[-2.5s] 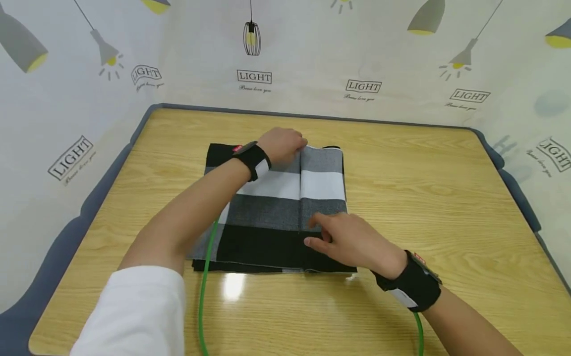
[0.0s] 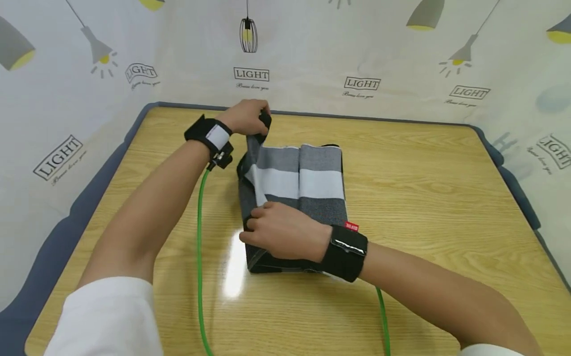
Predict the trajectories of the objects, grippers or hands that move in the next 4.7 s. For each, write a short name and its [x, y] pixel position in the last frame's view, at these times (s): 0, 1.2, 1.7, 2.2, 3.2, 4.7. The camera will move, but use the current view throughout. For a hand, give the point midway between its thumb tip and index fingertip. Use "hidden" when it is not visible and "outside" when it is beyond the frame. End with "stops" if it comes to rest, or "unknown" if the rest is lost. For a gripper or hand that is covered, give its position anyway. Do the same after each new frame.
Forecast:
left hand: [270, 126] [305, 147] [293, 136] [275, 147] [292, 125] [318, 119]
right hand: [253, 234] [278, 253] [269, 256] [248, 256] [263, 237] [297, 240]

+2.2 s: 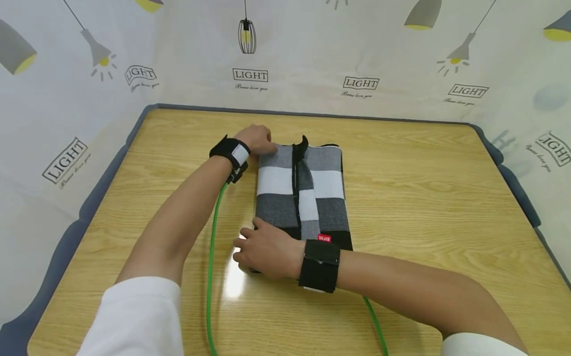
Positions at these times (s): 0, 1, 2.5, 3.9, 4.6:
left hand: [274, 147] [291, 125] [317, 119] [320, 147] [290, 129]
right hand: [248, 257] [264, 237] [297, 239] [309, 250] [310, 210]

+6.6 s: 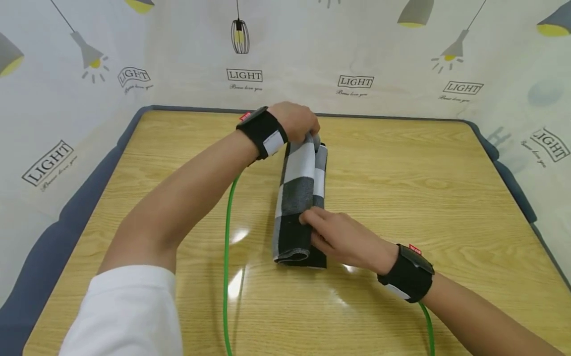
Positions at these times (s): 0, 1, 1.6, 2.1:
left hand: [307, 138] [321, 149] [280, 160] [262, 181]
right hand: [306, 228] [321, 233] [341, 217] [342, 197]

